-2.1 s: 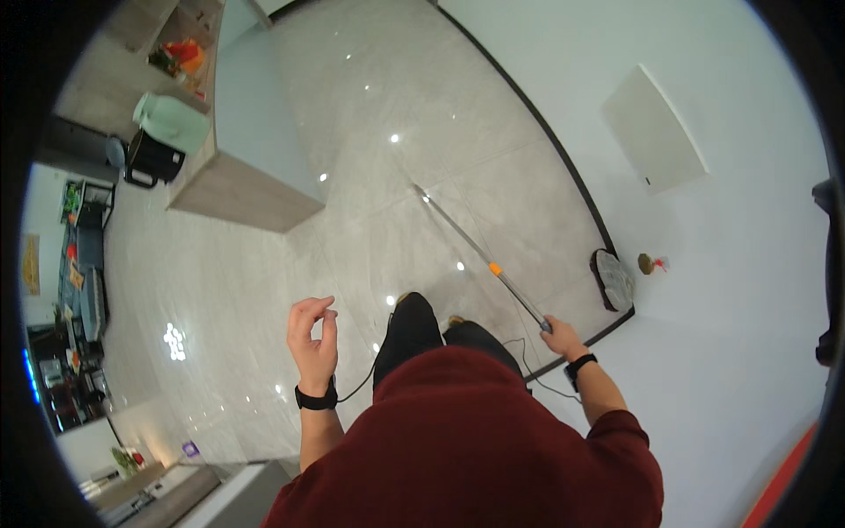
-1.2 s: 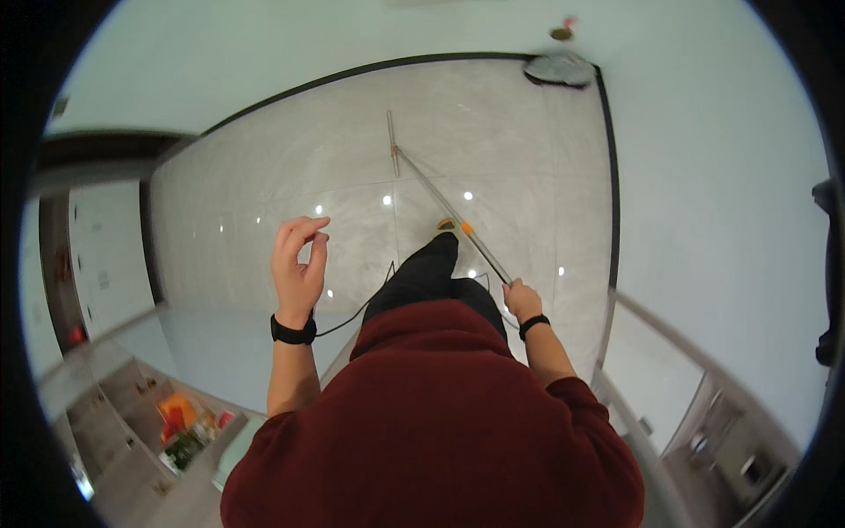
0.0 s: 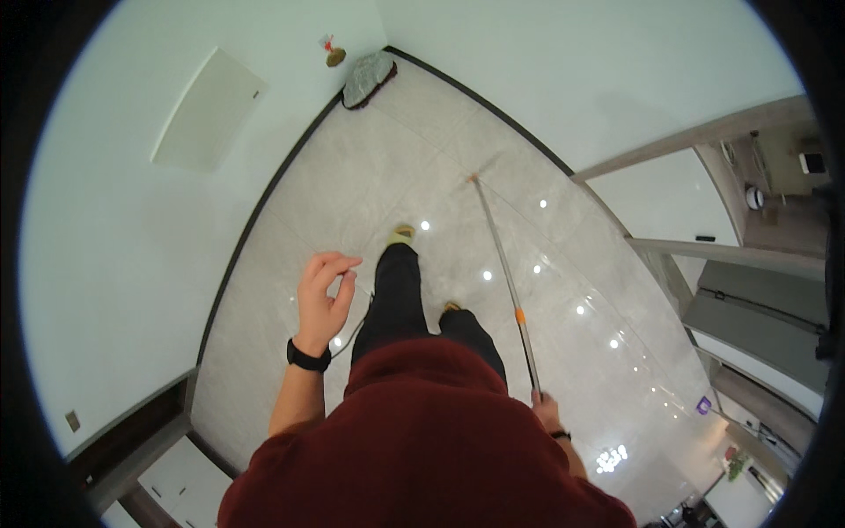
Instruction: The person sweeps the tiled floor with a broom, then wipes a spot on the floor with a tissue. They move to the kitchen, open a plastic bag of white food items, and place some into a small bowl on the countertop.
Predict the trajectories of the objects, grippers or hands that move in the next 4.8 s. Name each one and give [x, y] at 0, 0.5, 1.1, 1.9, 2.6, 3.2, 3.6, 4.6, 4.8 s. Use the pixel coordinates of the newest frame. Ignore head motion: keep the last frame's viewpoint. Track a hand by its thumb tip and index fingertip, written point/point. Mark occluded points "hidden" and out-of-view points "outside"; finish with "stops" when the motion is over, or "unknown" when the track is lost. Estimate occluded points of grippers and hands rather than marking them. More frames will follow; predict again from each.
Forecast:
long-handled squeegee broom: [511, 288] [394, 124] [487, 275] [499, 281] [568, 394] [581, 309] [600, 390] [610, 433] [629, 414]
left hand: [348, 274]/[355, 263] [246, 205]/[250, 194] [295, 131]/[305, 122] [425, 139]/[439, 133] [606, 224]/[617, 228] [670, 182]/[678, 186] [684, 202]/[691, 207] [730, 310]/[734, 313] [730, 317]/[734, 321]
right hand: [534, 390]/[535, 400] [422, 179]/[428, 199] [473, 366]/[470, 387] [501, 376]/[500, 392] [538, 473]/[529, 486] [564, 394]/[554, 409] [564, 436]/[547, 451] [582, 474]/[567, 483] [596, 460]/[581, 469]

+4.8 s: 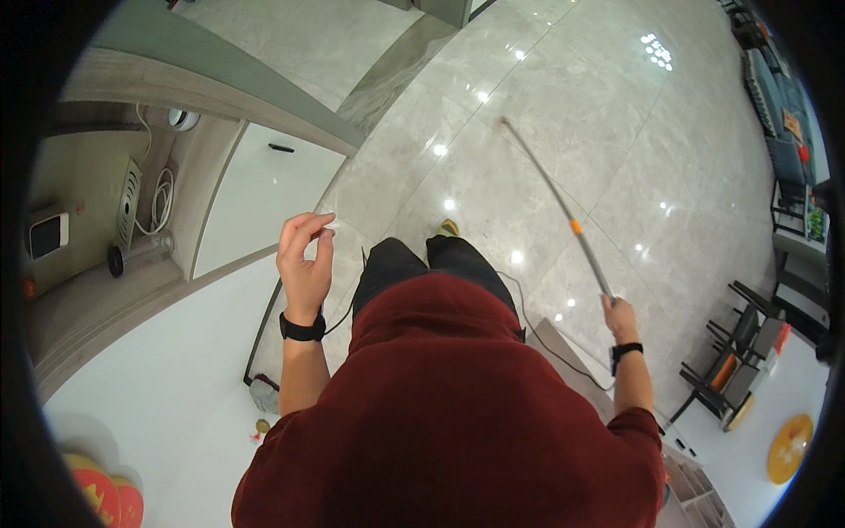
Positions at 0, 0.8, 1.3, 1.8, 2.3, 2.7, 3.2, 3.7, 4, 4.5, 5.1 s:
long-handled squeegee broom: [564, 206] [519, 168] [494, 110] [528, 114] [578, 220] [502, 223] [502, 133] [637, 103] [686, 113] [629, 192] [647, 200]
left hand: [325, 233]/[330, 217] [339, 57]/[350, 45] [366, 14]/[376, 6] outside outside outside outside outside outside [686, 39]/[692, 46] [712, 68]/[718, 76]
right hand: [603, 295]/[612, 307] [558, 254]/[566, 272] [525, 194]/[536, 217] [562, 192]/[569, 213] [548, 289]/[535, 310] [397, 237]/[385, 250] [485, 119]/[483, 120] [643, 56]/[638, 60] [672, 87]/[671, 86] [596, 142]/[588, 149] [648, 152]/[644, 151]

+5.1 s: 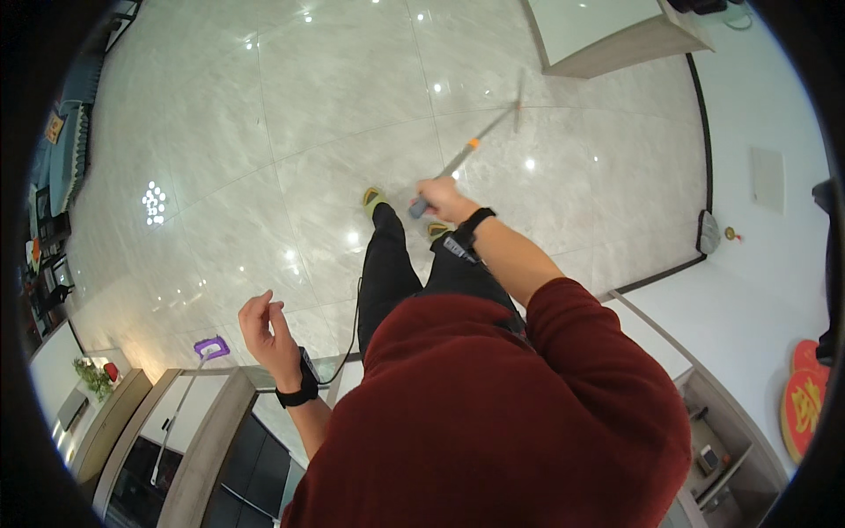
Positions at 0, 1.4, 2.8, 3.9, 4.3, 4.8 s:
long-handled squeegee broom: [474, 144] [514, 35] outside outside outside outside
left hand: [272, 308]/[268, 293] [189, 164]/[187, 148] [206, 70]/[206, 56] outside outside outside
right hand: [421, 188]/[423, 190] [508, 61]/[511, 63] outside/[446, 0] outside outside outside

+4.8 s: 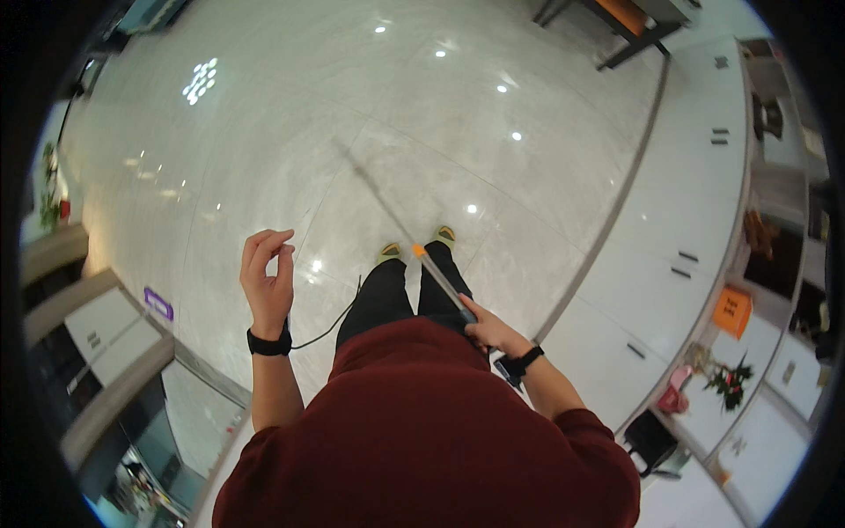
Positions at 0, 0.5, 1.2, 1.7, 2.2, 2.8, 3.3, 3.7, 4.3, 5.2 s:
long-handled squeegee broom: [411, 242] [401, 166] [367, 227] [315, 189] [302, 218] [302, 214] [314, 150] [321, 135] [259, 132] [278, 100]
left hand: [282, 250]/[287, 236] [266, 366]/[260, 355] [238, 347]/[231, 337] [222, 368]/[214, 359] [224, 373]/[215, 366] [251, 376]/[238, 373] [253, 355]/[239, 352] stops
right hand: [469, 333]/[463, 296] [482, 233]/[466, 200] [470, 254]/[445, 228] [397, 214]/[375, 190] [405, 196]/[378, 184] [349, 148]/[357, 146] [375, 77]/[372, 75] [361, 47]/[356, 47] [301, 40]/[289, 45] [341, 26]/[320, 35]

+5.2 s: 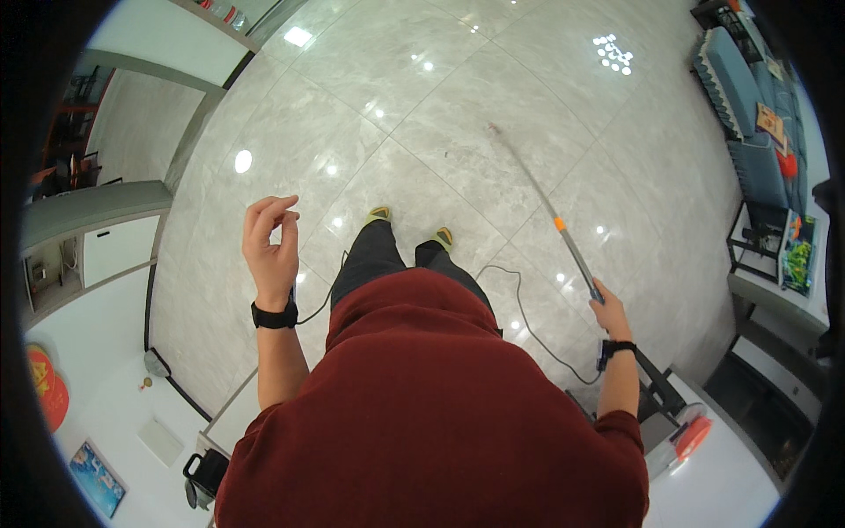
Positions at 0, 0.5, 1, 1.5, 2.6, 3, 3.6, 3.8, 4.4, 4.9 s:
long-handled squeegee broom: [552, 211] [525, 209] [504, 245] [591, 356] [764, 348] [767, 399] [761, 398] [761, 390] [757, 405] [758, 412]
left hand: [289, 216]/[294, 201] [297, 215]/[304, 202] [393, 118]/[407, 111] [533, 263]/[556, 252] [764, 351]/[764, 347] [776, 396]/[777, 396] [767, 395]/[768, 394] [761, 392]/[761, 392] [760, 402]/[760, 401] [767, 408]/[766, 406]
right hand: [593, 300]/[595, 276] [525, 297]/[536, 273] [497, 350]/[505, 330] [566, 475]/[558, 455] [663, 457]/[663, 450] [717, 427]/[717, 417] [734, 421]/[735, 418] [738, 413]/[738, 409] [682, 445]/[678, 449] [675, 457]/[674, 455]

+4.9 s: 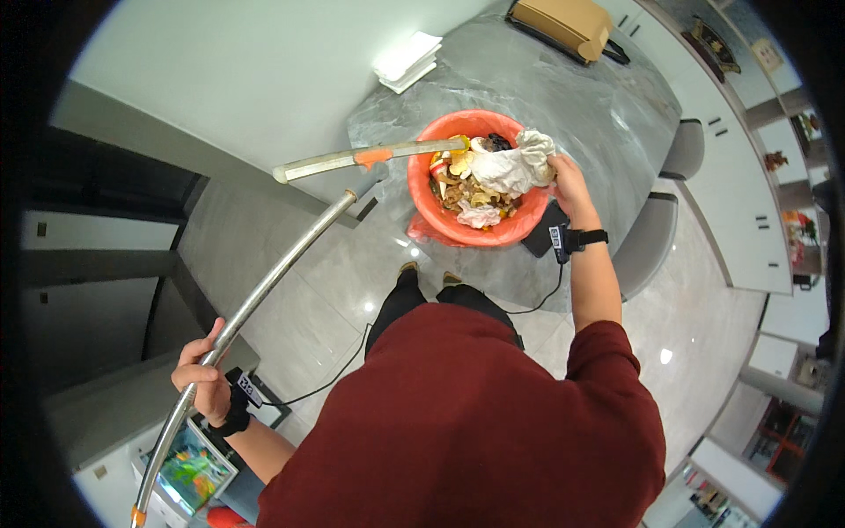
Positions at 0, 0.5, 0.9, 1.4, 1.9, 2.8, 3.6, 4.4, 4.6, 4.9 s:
long-handled squeegee broom: [232, 327] [220, 295] [230, 263] [213, 235] [215, 191] [226, 176] [220, 213] [221, 265] [215, 281] [218, 291]
crumpled white tissue: [515, 162] [455, 115] [388, 162] [414, 170] [429, 149] [486, 141] [461, 169] [491, 141] [514, 137] [476, 156]
left hand: [208, 380]/[215, 379] [193, 329]/[196, 330] [227, 293]/[225, 298] [282, 222]/[277, 189] [399, 180]/[400, 143] [387, 171]/[381, 143] [370, 182]/[368, 155] [364, 205]/[367, 190] [359, 208]/[360, 195] [354, 215]/[357, 205]
right hand: [548, 157]/[542, 157] [491, 114]/[488, 108] [406, 172]/[395, 145] [421, 172]/[409, 160] [431, 149]/[425, 137] [489, 149]/[486, 130] [467, 175]/[457, 166] [491, 143]/[487, 132] [511, 145]/[507, 131] [477, 159]/[471, 150]

